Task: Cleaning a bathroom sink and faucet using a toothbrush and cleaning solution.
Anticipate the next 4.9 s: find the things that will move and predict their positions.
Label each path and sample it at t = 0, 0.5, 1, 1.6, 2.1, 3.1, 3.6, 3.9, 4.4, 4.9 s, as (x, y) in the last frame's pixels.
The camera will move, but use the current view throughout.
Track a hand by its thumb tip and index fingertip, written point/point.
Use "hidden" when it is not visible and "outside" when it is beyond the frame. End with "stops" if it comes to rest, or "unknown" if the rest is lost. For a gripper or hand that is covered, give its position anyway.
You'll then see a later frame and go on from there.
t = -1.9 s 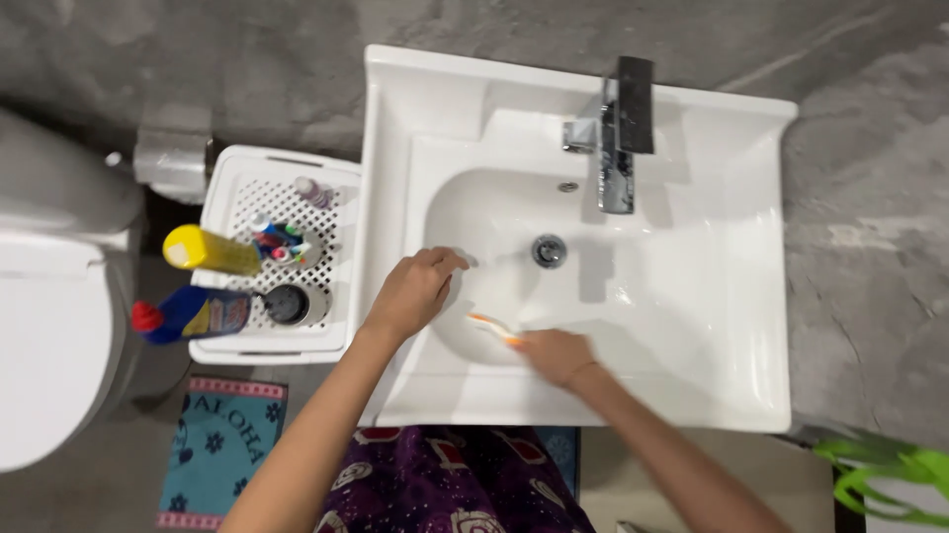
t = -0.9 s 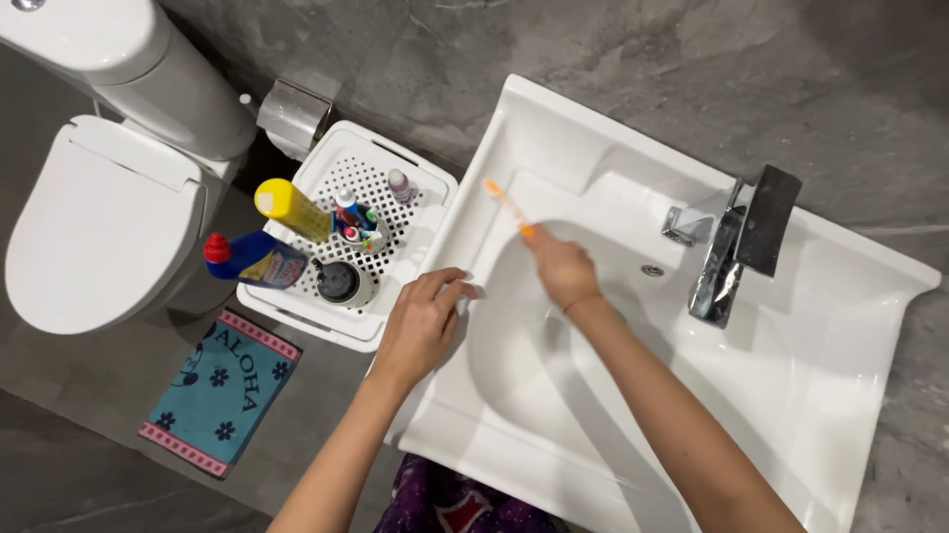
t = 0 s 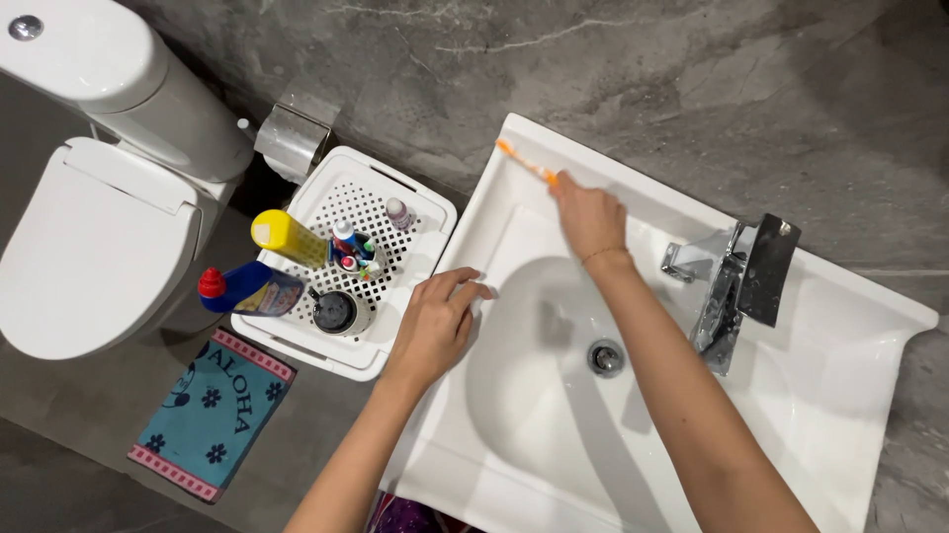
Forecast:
orange and white toothbrush: (535, 169) (535, 170) (541, 153) (584, 185) (637, 222) (639, 223) (674, 239) (639, 239) (795, 357) (758, 303)
left hand: (463, 309)/(487, 292) (456, 297)/(478, 282) (452, 292)/(474, 277) (464, 287)/(483, 274) (461, 282)/(484, 272) (487, 263)/(509, 251) (493, 255)/(515, 245) (504, 266)/(527, 258) (536, 268)/(559, 263) (616, 280)/(646, 254)
right hand: (553, 189)/(564, 187) (553, 190)/(564, 189) (550, 176)/(562, 182) (583, 209)/(595, 205) (630, 242)/(632, 245) (626, 252)/(628, 256) (652, 267)/(655, 261) (624, 263)/(630, 264) (783, 408)/(783, 392) (779, 328)/(774, 309)

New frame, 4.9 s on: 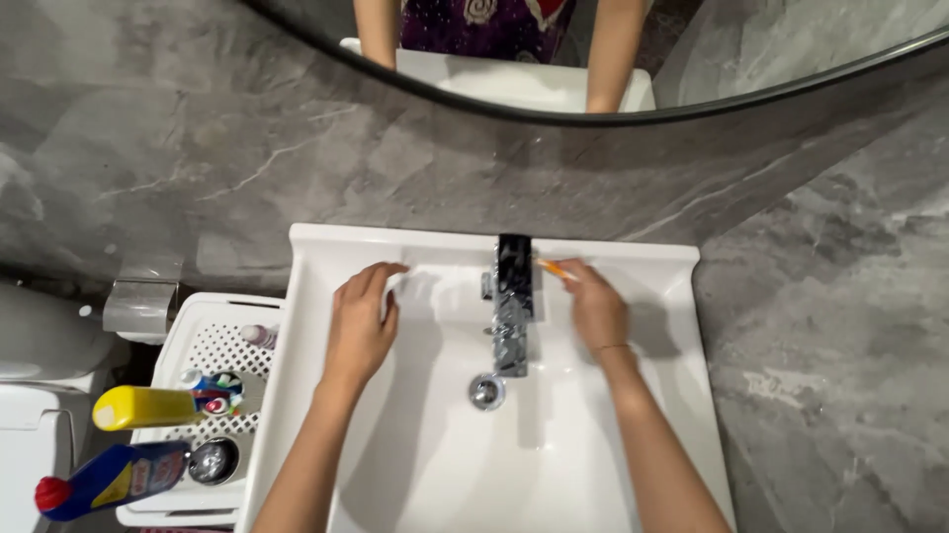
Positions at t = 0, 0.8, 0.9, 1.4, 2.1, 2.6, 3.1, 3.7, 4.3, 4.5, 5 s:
orange and white toothbrush: (549, 266) (573, 263) (610, 267) (658, 294) (648, 289) (646, 316) (611, 316) (618, 317) (629, 337) (577, 334) (556, 297)
left hand: (390, 299)/(403, 268) (445, 271)/(461, 248) (450, 267)/(465, 245) (517, 269)/(535, 247) (524, 283)/(544, 267) (522, 287)/(542, 274) (529, 303)/(548, 294) (525, 316)/(543, 305) (522, 315)/(546, 304) (516, 306)/(538, 294) (480, 302)/(501, 289)
right hand: (572, 280)/(562, 266) (598, 292)/(593, 278) (628, 300)/(623, 284) (662, 334)/(661, 312) (645, 327)/(650, 311) (647, 349)/(645, 335) (622, 353)/(622, 336) (629, 353)/(625, 334) (631, 368)/(629, 352) (586, 376)/(585, 352) (575, 333)/(569, 318)

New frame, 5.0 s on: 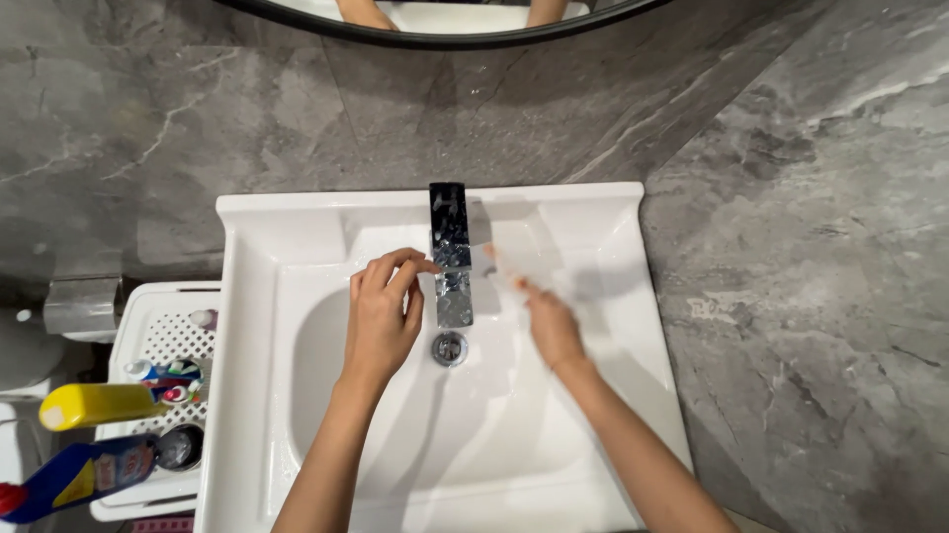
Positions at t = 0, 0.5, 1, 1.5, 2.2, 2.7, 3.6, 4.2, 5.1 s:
orange and white toothbrush: (510, 271) (599, 289) (605, 319) (627, 283) (599, 384) (643, 342) (616, 340) (611, 315) (589, 408)
left hand: (415, 288)/(433, 272) (468, 323)/(485, 316) (500, 336)/(516, 330) (504, 362)/(518, 356) (444, 373)/(462, 368) (457, 389)/(474, 387) (483, 403)/(501, 402) (491, 387)/(509, 387) (495, 381)/(518, 380)
right hand: (534, 304)/(526, 289) (606, 323)/(606, 307) (617, 358)/(618, 335) (634, 335)/(635, 312) (632, 419)/(619, 395) (664, 385)/(648, 367) (630, 383)/(629, 360) (625, 351)/(621, 330) (606, 452)/(601, 420)

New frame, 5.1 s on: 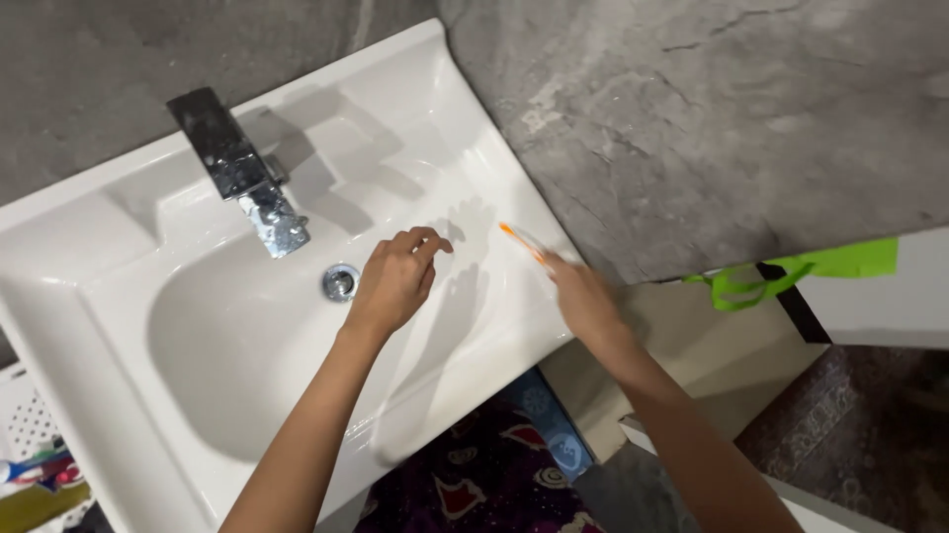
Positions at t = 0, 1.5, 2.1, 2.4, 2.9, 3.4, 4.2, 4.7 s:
orange and white toothbrush: (529, 246) (603, 312) (575, 332) (547, 340) (395, 436) (316, 438) (273, 500) (237, 428)
left hand: (424, 267)/(444, 254) (431, 317)/(454, 305) (427, 329)/(446, 320) (409, 357)/(428, 345) (272, 445)/(286, 423) outside outside outside
right hand: (561, 272)/(545, 249) (632, 346)/(617, 328) (598, 371)/(585, 359) (567, 374)/(557, 361) (442, 449)/(420, 437) (362, 428)/(341, 422) (315, 447)/(276, 489) (286, 398)/(250, 421)

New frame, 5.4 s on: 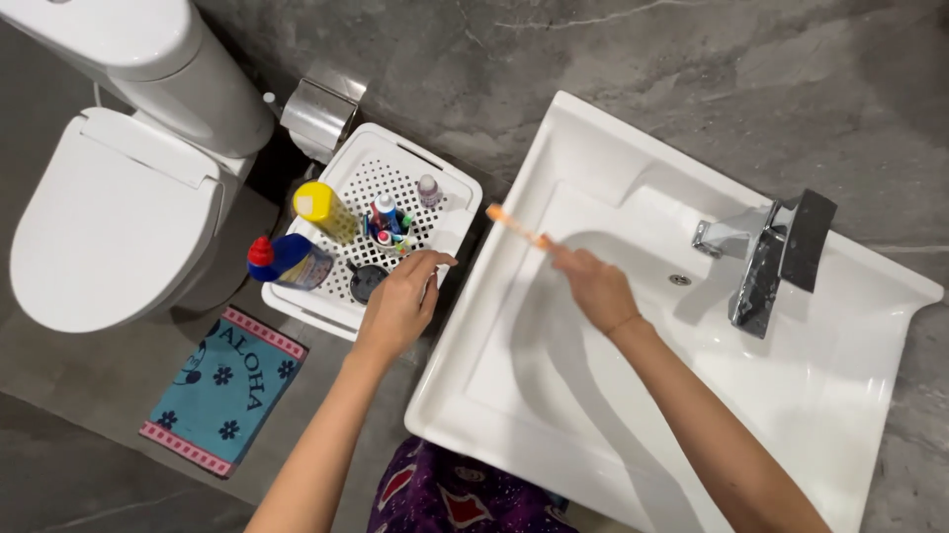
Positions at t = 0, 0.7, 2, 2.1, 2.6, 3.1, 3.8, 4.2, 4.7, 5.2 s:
orange and white toothbrush: (526, 232) (553, 238) (571, 242) (592, 225) (603, 194) (626, 201) (601, 228) (664, 256) (634, 268) (615, 285)
left hand: (433, 279)/(450, 263) (443, 255)/(459, 240) (442, 292)/(463, 278) (452, 290)/(472, 275) (479, 279)/(502, 265) (490, 272)/(511, 259) (517, 268)/(541, 259) (526, 267)/(551, 253) (543, 277)/(568, 266) (555, 281)/(578, 272)
right hand: (559, 271)/(544, 245) (573, 279)/(570, 256) (594, 277)/(584, 252) (606, 266)/(599, 241) (613, 240)/(611, 213) (644, 254)/(633, 214) (629, 273)/(625, 240) (651, 292)/(656, 270) (639, 306)/(642, 287) (624, 330)/(632, 306)

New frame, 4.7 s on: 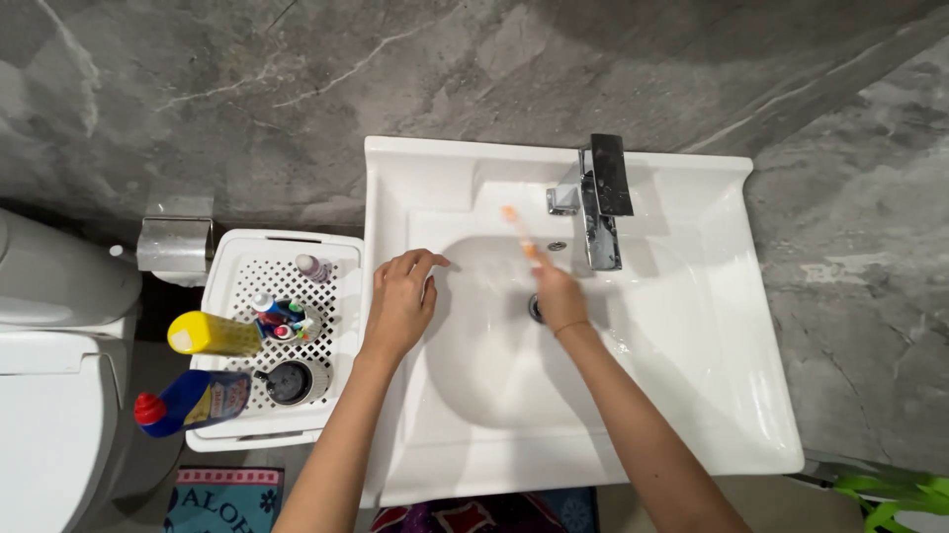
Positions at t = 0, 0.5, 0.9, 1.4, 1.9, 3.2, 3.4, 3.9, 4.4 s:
orange and white toothbrush: (523, 237) (517, 258) (564, 259) (629, 259) (661, 253) (675, 251) (632, 279) (644, 260) (578, 339)
left hand: (429, 281)/(445, 262) (443, 279)/(458, 263) (464, 284)/(481, 269) (489, 288)/(504, 268) (516, 288)/(530, 266) (533, 294)/(544, 272) (520, 293)/(531, 271) (499, 310)/(512, 292) (491, 316)/(502, 298)
right hand: (542, 266)/(539, 249) (542, 293)/(539, 269) (590, 295)/(589, 279) (633, 292)/(633, 271) (682, 289)/(675, 269) (687, 281)/(682, 263) (666, 298)/(649, 285) (681, 262)/(658, 252) (616, 341)/(597, 335)

